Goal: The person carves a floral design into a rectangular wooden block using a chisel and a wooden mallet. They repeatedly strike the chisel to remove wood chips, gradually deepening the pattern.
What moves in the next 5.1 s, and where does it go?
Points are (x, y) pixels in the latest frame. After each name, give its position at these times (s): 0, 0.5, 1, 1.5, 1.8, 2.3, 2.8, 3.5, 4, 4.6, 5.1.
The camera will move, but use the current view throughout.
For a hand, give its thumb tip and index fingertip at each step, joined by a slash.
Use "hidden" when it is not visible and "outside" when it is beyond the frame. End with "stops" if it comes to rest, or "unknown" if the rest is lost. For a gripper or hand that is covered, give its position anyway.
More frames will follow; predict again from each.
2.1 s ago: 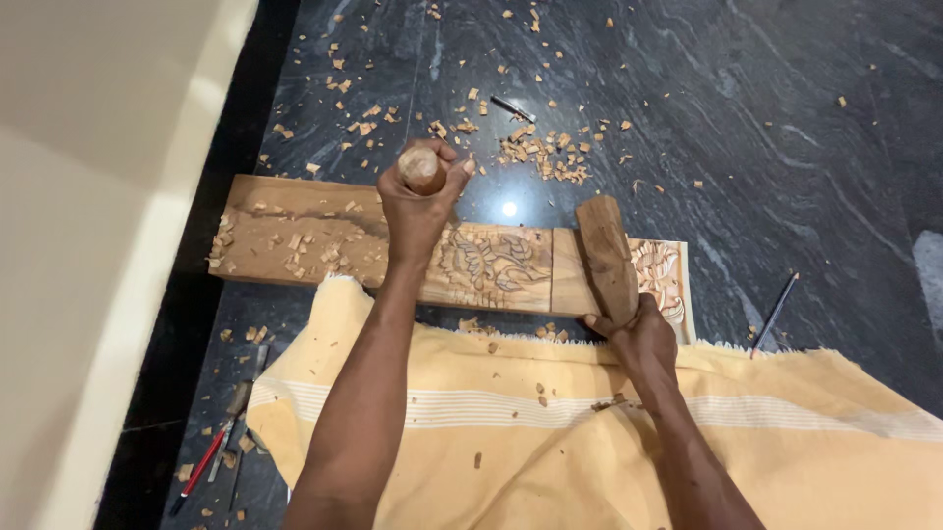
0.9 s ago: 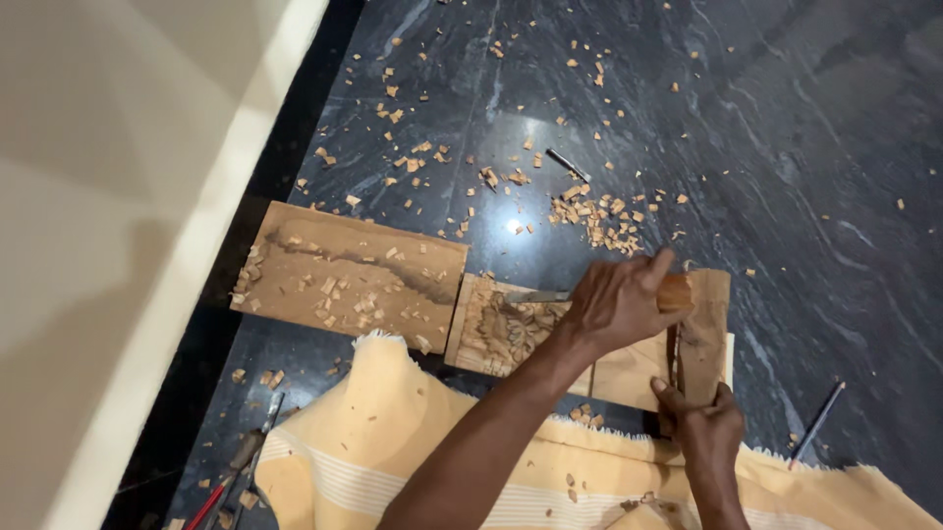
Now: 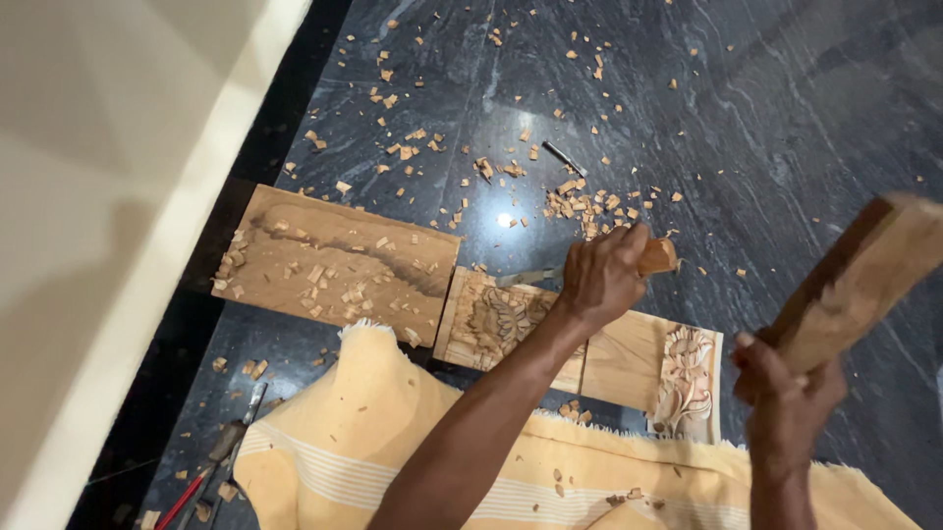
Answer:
wooden-handled chisel: (592, 268) (590, 268) (580, 275) (575, 277) (571, 266) (609, 278) (587, 262) (582, 264) (577, 267) (567, 274) (646, 293)
wooden mallet: (840, 294) (708, 270) (689, 281) (682, 290) (743, 280) (777, 320) (874, 336) (700, 274) (815, 290) (678, 298) (692, 329)
left hand: (637, 259)/(640, 244) (631, 260)/(639, 245) (617, 259)/(631, 240) (615, 260)/(626, 249) (609, 259)/(623, 244) (661, 280)/(663, 269) (632, 262)/(633, 252) (625, 258)/(631, 252) (617, 266)/(632, 253) (613, 268)/(626, 249) (691, 296)/(704, 278)
right hand: (748, 341)/(776, 338) (702, 314)/(731, 286) (685, 329)/(707, 306) (676, 333)/(684, 324) (677, 330)/(693, 327) (706, 349)/(722, 357) (794, 347)/(831, 355) (681, 334)/(710, 313) (715, 319)/(712, 320) (646, 346)/(673, 319) (642, 361)/(668, 356)

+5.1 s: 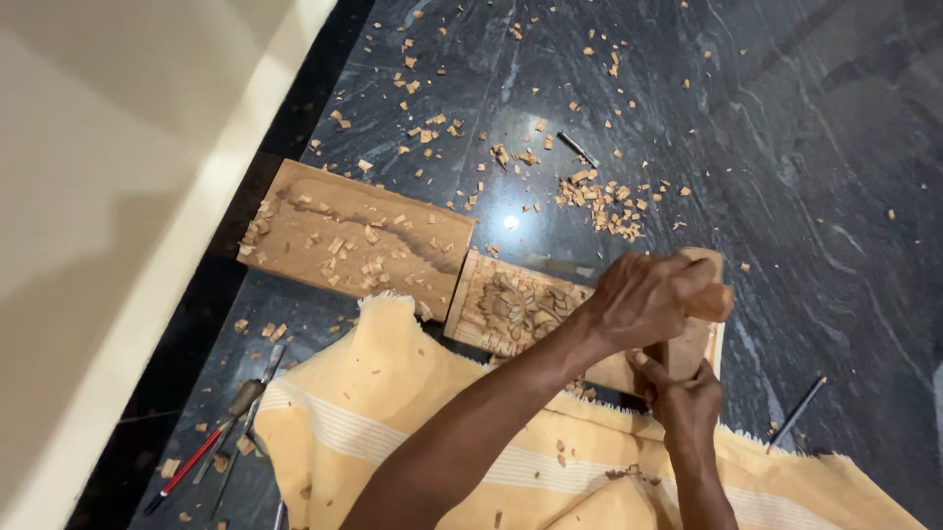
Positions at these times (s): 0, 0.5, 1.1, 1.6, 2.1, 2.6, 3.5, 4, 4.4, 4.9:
wooden-handled chisel: (648, 287) (630, 215) (436, 207) (433, 202) (437, 210) (421, 208) (393, 216) (383, 215) (348, 207) (355, 209)
wooden mallet: (690, 327) (693, 334) (688, 322) (686, 317) (691, 319) (691, 317) (600, 529) (590, 526) stops
wooden block with floral carving: (560, 321) (560, 321) (560, 321) (560, 321) (560, 321) (560, 321) (560, 321) (550, 331) (571, 284) (600, 311)
left hand: (691, 292)/(705, 274) (656, 217)/(650, 154) (436, 160)/(434, 154) (440, 138)/(442, 164) (445, 142)/(441, 170) (414, 136)/(420, 164) (364, 141)/(382, 167) (350, 140)/(370, 166) (278, 142)/(319, 164) (299, 138)/(330, 162)
right hand: (639, 356)/(664, 353) (638, 361)/(657, 363) (649, 356)/(682, 351) (652, 351)/(681, 346) (652, 351)/(685, 346) (650, 347)/(681, 343) outside (542, 394)/(577, 276) (532, 333)/(586, 218) (638, 300)/(613, 297)

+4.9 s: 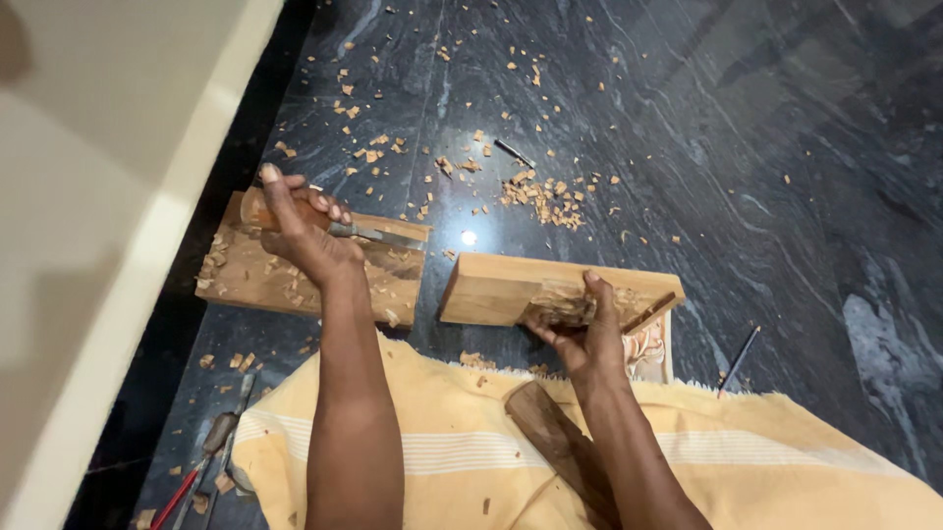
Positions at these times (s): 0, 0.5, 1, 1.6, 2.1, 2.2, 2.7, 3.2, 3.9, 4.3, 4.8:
wooden-handled chisel: (324, 224) (326, 221) (323, 217) (329, 210) (315, 229) (346, 229) (650, 284) (747, 307) (645, 283) (614, 286) (739, 374)
wooden mallet: (561, 446) (561, 446) (561, 446) (561, 446) (598, 471) (622, 490) (745, 510) outside (927, 423) (904, 411) outside
wooden block with floral carving: (560, 294) (521, 301) (520, 293) (522, 310) (510, 314) stops
left hand: (267, 165)/(297, 185) (289, 164)/(301, 178) (283, 161)/(303, 176) (292, 153)/(305, 169) (288, 170)/(278, 183) (332, 175)/(322, 181) (718, 212)/(682, 214) (817, 310)/(815, 272) (686, 258)/(673, 241) (632, 254)/(630, 243) (825, 397)/(791, 377)
right hand: (586, 271)/(567, 277) (544, 263)/(526, 282) (508, 339)/(488, 245) (478, 362)/(480, 257) (573, 444)/(598, 418) (601, 493)/(619, 458) (669, 499)/(676, 460) (875, 412)/(882, 406) (841, 430)/(840, 430) (826, 423)/(830, 421) (912, 451)/(911, 453)

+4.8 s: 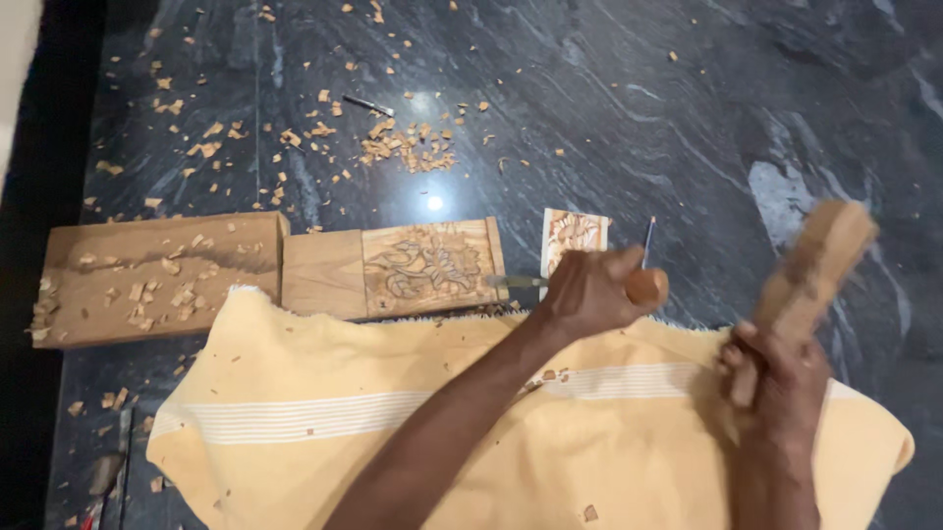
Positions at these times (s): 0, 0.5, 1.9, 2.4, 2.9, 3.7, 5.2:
wooden-handled chisel: (582, 284) (574, 295) (441, 235) (500, 216) (460, 215) (451, 239) (436, 231)
wooden mallet: (796, 299) (809, 336) (787, 333) (877, 247) (639, 121) (482, 216) (675, 272)
left hand: (661, 289)/(630, 276) (637, 296)/(619, 284) (472, 192)/(465, 200) (533, 208)/(529, 202) (491, 211)/(490, 208) (484, 222)/(481, 220) (461, 207)/(460, 206)
right hand: (746, 324)/(748, 325) (745, 375)/(763, 367) (730, 360)/(748, 345) (774, 307)/(833, 281) (603, 171)/(650, 86) (570, 221)/(527, 169) (619, 325)/(652, 298)

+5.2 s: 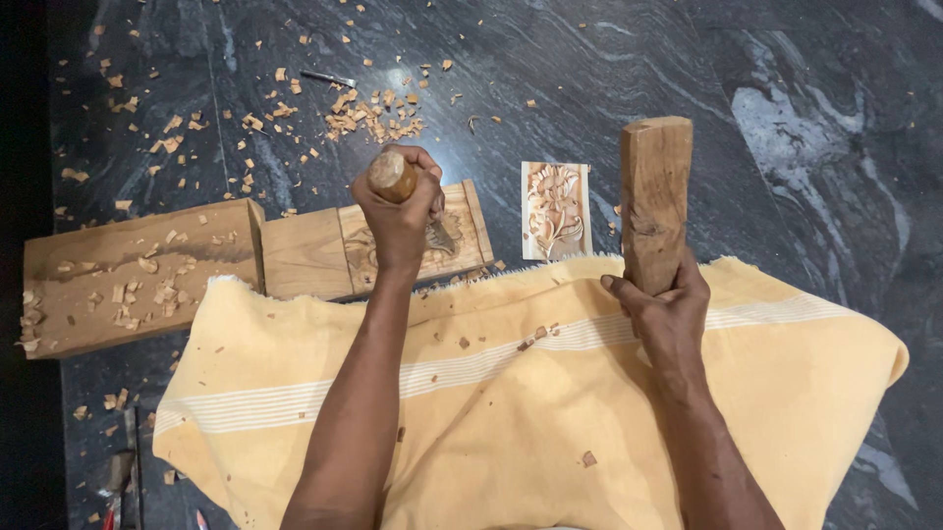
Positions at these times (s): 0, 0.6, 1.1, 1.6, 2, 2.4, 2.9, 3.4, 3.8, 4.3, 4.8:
wooden-handled chisel: (410, 199) (428, 185) (419, 196) (412, 205) (514, 188) (561, 239) (551, 235) (546, 238) (557, 251) (553, 237) (553, 242)
wooden mallet: (654, 213) (656, 204) (402, 77) (594, 94) (755, 230) (819, 245) (703, 230) (780, 217) (750, 218) (807, 240) (773, 250)
left hand: (433, 172)/(431, 170) (462, 172)/(462, 171) (456, 186)/(454, 184) (434, 191)/(435, 180) (552, 185)/(534, 165) (611, 239)/(598, 225) (591, 233)/(602, 201) (584, 234)/(588, 222) (611, 250)/(601, 232) (617, 239)/(592, 224) (598, 240)/(602, 218)
right hand: (608, 277)/(639, 246) (608, 259)/(649, 230) (524, 93)/(522, 66) (592, 195)/(634, 138) (689, 274)/(696, 283) (735, 291)/(766, 288) (667, 286)/(684, 276) (684, 273)/(710, 261) (670, 264)/(697, 265) (722, 273)/(768, 272) (678, 287)/(697, 299)

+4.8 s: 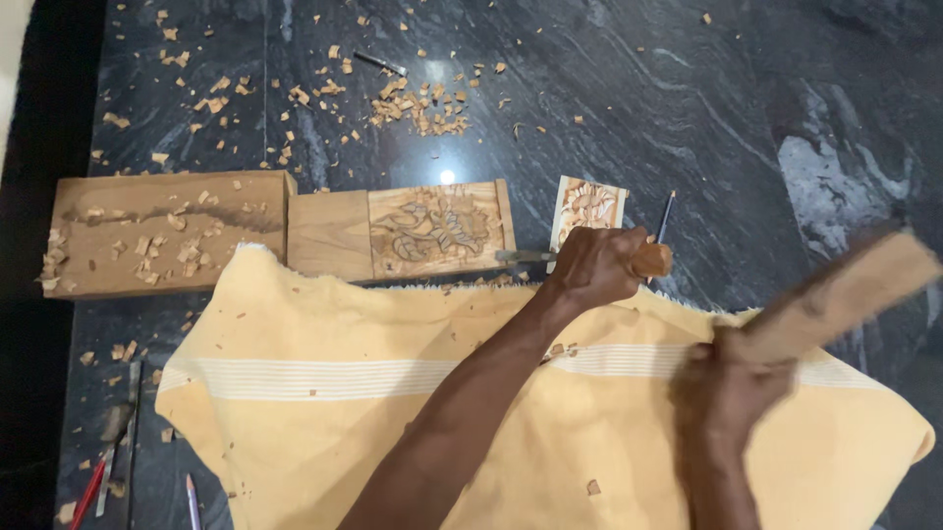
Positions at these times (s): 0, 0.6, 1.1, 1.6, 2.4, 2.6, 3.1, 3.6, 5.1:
wooden-handled chisel: (586, 258) (578, 258) (575, 259) (452, 172) (496, 166) (513, 181) (498, 172) (408, 147) (511, 156)
wooden mallet: (818, 302) (772, 306) (708, 286) (713, 277) (932, 283) (673, 93) (920, 120) (805, 196) (869, 54)
left hand: (633, 263)/(641, 242) (618, 265)/(627, 254) (620, 270)/(616, 262) (475, 129)/(481, 136) (545, 157)/(531, 168) (554, 181)/(544, 182) (529, 171)/(530, 171) (420, 109)/(417, 81) (542, 153)/(538, 152)
right hand: (712, 324)/(729, 338) (686, 323)/(704, 329) (645, 330)/(664, 327) (644, 326)/(673, 320) (827, 256)/(851, 271) (661, 194)/(683, 180) (764, 171)/(850, 153) (707, 283)/(769, 254) (751, 71)/(765, 61)

